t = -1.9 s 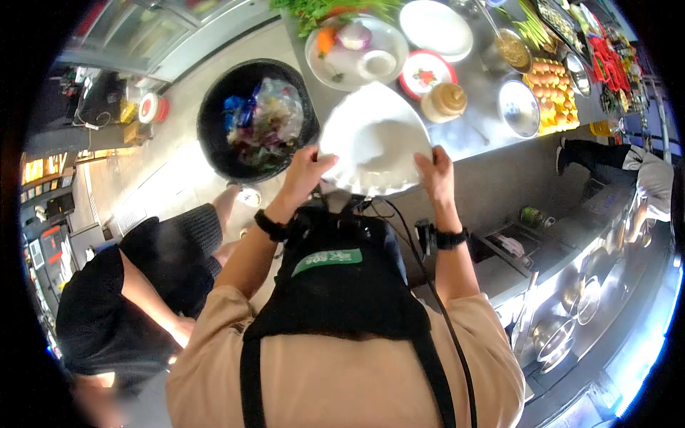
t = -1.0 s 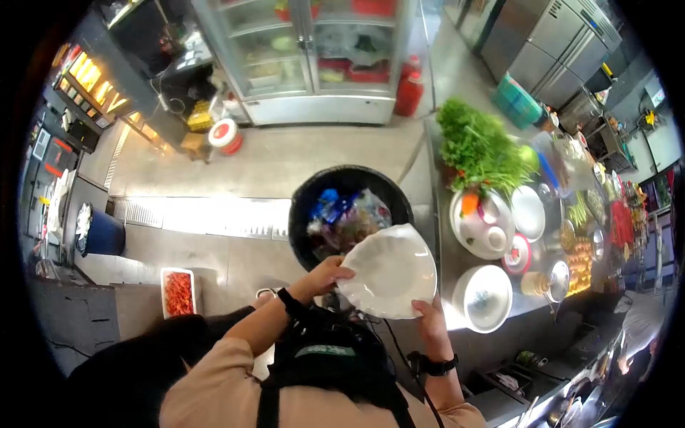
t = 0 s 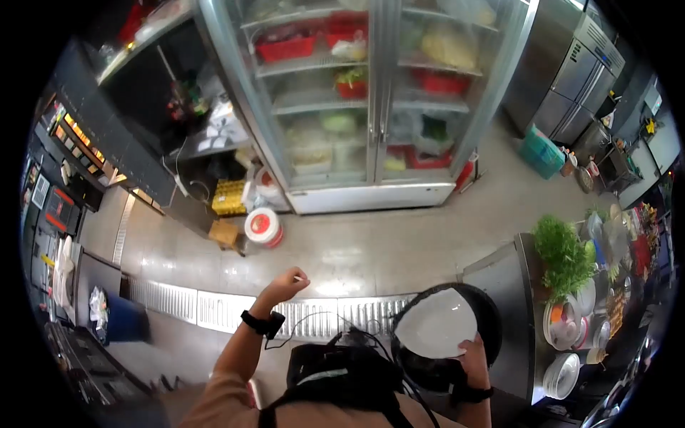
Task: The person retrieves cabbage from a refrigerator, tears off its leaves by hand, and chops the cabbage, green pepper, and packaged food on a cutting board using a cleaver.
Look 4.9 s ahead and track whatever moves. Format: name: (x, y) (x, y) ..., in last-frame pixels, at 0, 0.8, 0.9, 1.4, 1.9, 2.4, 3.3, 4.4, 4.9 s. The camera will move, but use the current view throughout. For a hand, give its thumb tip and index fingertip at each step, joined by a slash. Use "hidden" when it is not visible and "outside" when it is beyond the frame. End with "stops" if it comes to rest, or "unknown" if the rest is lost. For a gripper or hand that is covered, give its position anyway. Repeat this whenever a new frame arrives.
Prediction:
white scalloped dish: (437, 324) (453, 179) (464, 168) (506, 126) (546, 155) (576, 187) (585, 190) (586, 202) (586, 204)
glass refrigerator door: (439, 91) (439, 91) (443, 76) (502, 103) (531, 136) stops
left hand: (310, 284)/(306, 284) (398, 70)/(388, 52) (403, 64)/(393, 49) (396, 94)/(413, 83) (428, 40)/(424, 32) (411, 15)/(407, 12) (411, 19)/(407, 18) (417, 31)/(406, 28) (422, 38)/(411, 28)
right hand: (461, 348)/(463, 328) (462, 211)/(473, 200) (473, 194)/(484, 185) (497, 140)/(507, 145) (538, 179)/(536, 180) (527, 211)/(525, 216) (505, 208)/(502, 213) (498, 216)/(494, 221) (497, 219)/(493, 224)

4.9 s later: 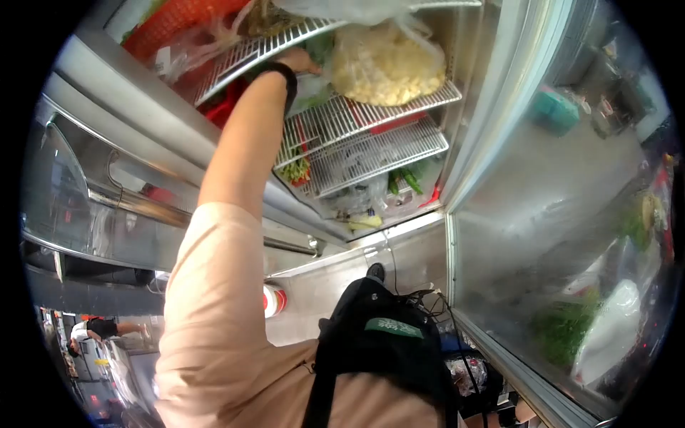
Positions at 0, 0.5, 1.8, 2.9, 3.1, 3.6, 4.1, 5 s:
white scalloped dish: (609, 332) (609, 331) (608, 325) (528, 367) (478, 339) (551, 304) (610, 219) (645, 186)
glass refrigerator door: (557, 230) (557, 230) (557, 230) (509, 259) (392, 96) (392, 96) (392, 96) hidden
long green pepper: hidden hidden hidden (246, 374) (248, 378) (423, 415) (597, 282) (621, 112)
left hand: (322, 75)/(299, 58) (323, 55)/(312, 57) (294, 58)/(282, 55) (238, 373)/(253, 365) (219, 382)/(231, 375) (332, 401)/(351, 386) (537, 238)/(538, 237) (609, 103)/(608, 111)
right hand: (487, 351)/(483, 349) (486, 355)/(482, 353) (512, 370)/(508, 366) (470, 402)/(484, 387) (430, 410)/(465, 397) (530, 372)/(554, 354) (616, 271)/(617, 261) (650, 192)/(652, 199)

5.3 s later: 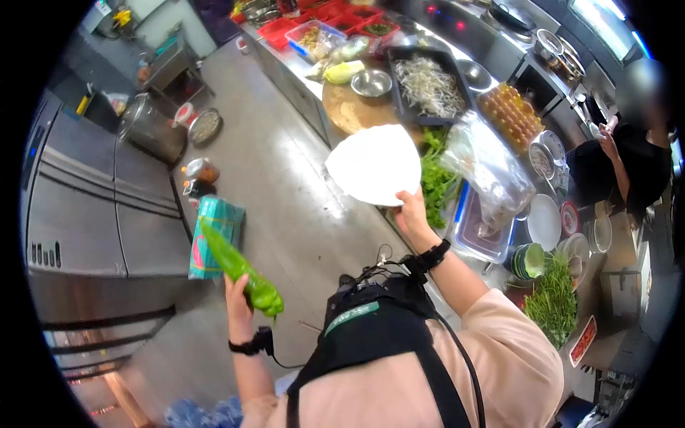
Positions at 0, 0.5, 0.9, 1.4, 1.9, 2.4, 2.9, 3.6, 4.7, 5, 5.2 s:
white scalloped dish: (376, 165) (368, 131) (357, 126) (329, 101) (305, 46) (314, 31) (318, 35) stops
long green pepper: (242, 273) (281, 111) (300, 73) (323, 66) (293, 36) (300, 27) stops
left hand: (246, 278)/(239, 261) (280, 117)/(279, 105) (291, 76)/(295, 68) (307, 67)/(316, 59) (292, 32)/(295, 30) (301, 22)/(303, 19) (299, 25)/(305, 18) (299, 45)/(315, 44) (333, 75)/(353, 58) stops
right hand: (396, 197)/(401, 174) (370, 148)/(385, 139) (341, 136)/(362, 138) (303, 107)/(325, 114) (295, 47)/(313, 45) (312, 29)/(322, 28) (316, 27)/(327, 30) (311, 46)/(318, 48) (375, 94)/(379, 95) (366, 84)/(373, 87) (367, 78)/(371, 83)

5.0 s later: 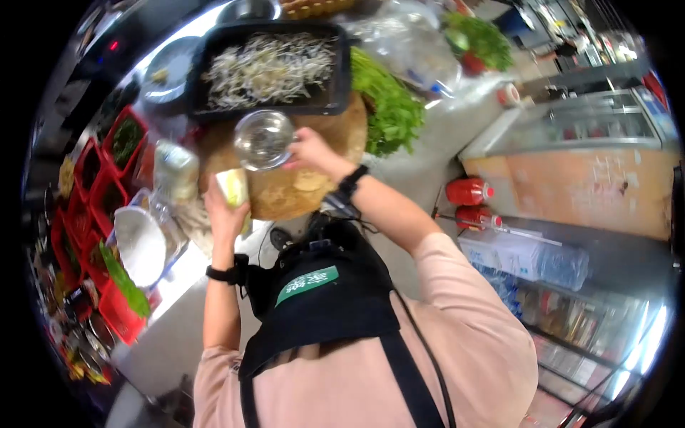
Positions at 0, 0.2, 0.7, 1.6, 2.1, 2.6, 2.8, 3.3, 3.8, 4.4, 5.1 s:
small napa cabbage head: (232, 189) (242, 193) (297, 171) (296, 159) (291, 159) (308, 143) (307, 149) (303, 152) (320, 147) (320, 147) (305, 151)
small steel bowl: (264, 139) (243, 140) stops
large clear plastic bag: (401, 45) (401, 45) (414, 31) (439, 4) stops
pale cabbage leaf: hidden hidden hidden hidden hidden hidden hidden (318, 154) (322, 167) (295, 54) (304, 68)
left hand: (243, 204)/(212, 175) (252, 205)/(220, 178) (300, 190)/(279, 152) (300, 183)/(274, 149) (299, 185)/(270, 155) (317, 165)/(282, 138) (316, 169)/(297, 139) (316, 171)/(306, 146) (325, 153)/(322, 144) (302, 59)/(294, 45) (308, 165)/(273, 152)
right hand: (287, 148)/(287, 140) (278, 145)/(278, 142) (425, 70)/(420, 57) (331, 21)/(326, 20) (329, 22)/(323, 17) (319, 148)/(311, 130) (309, 147)/(310, 136) (332, 157)/(330, 148) (335, 153)/(333, 147) (341, 129)/(334, 112) (324, 129)/(317, 117)

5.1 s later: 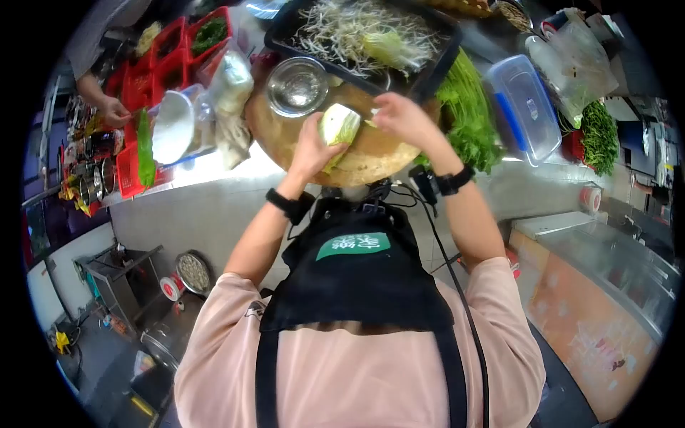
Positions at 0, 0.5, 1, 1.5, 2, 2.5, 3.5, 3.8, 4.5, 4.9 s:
small napa cabbage head: (338, 131) (347, 126) (341, 135) (357, 124) (320, 137) (296, 145) (313, 150) (309, 146) (316, 142) (328, 134)
pale cabbage leaf: (390, 49) (390, 49) (390, 49) (390, 49) (370, 45) (338, 125) hidden hidden hidden hidden
pale cabbage leaf: hidden hidden hidden hidden hidden hidden (379, 171) (371, 158) (367, 149) (371, 157)
left hand: (344, 145)/(319, 114) (340, 144)/(329, 123) (345, 158)/(344, 142) (356, 147)/(351, 104) (303, 128)/(327, 123) (270, 136)/(307, 126) (310, 148)/(321, 129) (294, 140)/(325, 131) (317, 140)/(309, 121) (330, 144)/(314, 116)
right hand: (373, 120)/(377, 104) (346, 135)/(361, 102) (356, 151)/(349, 131) (421, 122)/(423, 101) (387, 49)/(380, 38) (358, 124)/(345, 113) (360, 144)/(348, 131) (365, 134)/(358, 117) (366, 131)/(376, 104) (369, 128)/(367, 126)

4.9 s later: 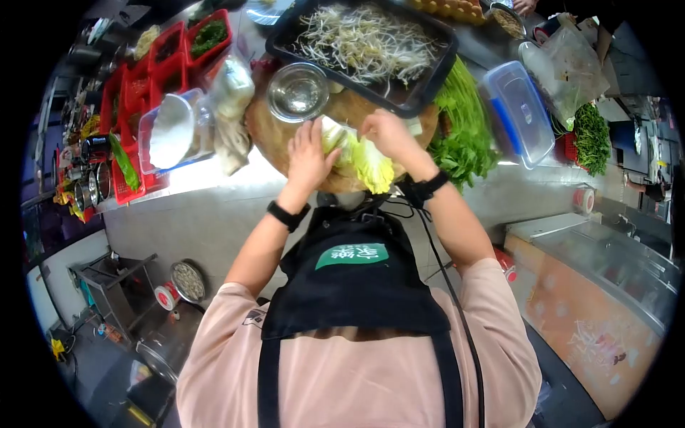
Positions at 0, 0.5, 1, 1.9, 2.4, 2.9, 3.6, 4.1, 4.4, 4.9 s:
small napa cabbage head: (331, 139) (324, 135) (324, 135) (337, 138) (363, 129) (417, 110) (401, 56) (400, 38) (415, 42) (442, 50)
pale cabbage leaf: (370, 163) (358, 184) (385, 159) (378, 64) (378, 64) (378, 64) hidden hidden hidden hidden
pale cabbage leaf: hidden hidden hidden hidden hidden (358, 117) (358, 14) stops
pale cabbage leaf: hidden hidden hidden hidden hidden hidden hidden hidden (373, 66) (380, 36)
left hand: (332, 149)/(317, 121) (386, 169)/(376, 166) (418, 142)/(415, 141) (327, 158)/(310, 127) (362, 157)/(353, 110) (378, 100)/(379, 77) (400, 62)/(394, 40) (407, 63)/(399, 32) (401, 54)/(398, 41) (394, 34)/(395, 26)
right hand: (371, 133)/(369, 131) (381, 149)/(386, 147) (451, 128)/(448, 132) (364, 146)/(364, 132) (360, 148)/(374, 106) (412, 109)/(412, 81) (398, 54)/(405, 51) (395, 47)/(406, 29) (406, 51)/(421, 30) (435, 51)/(454, 39)

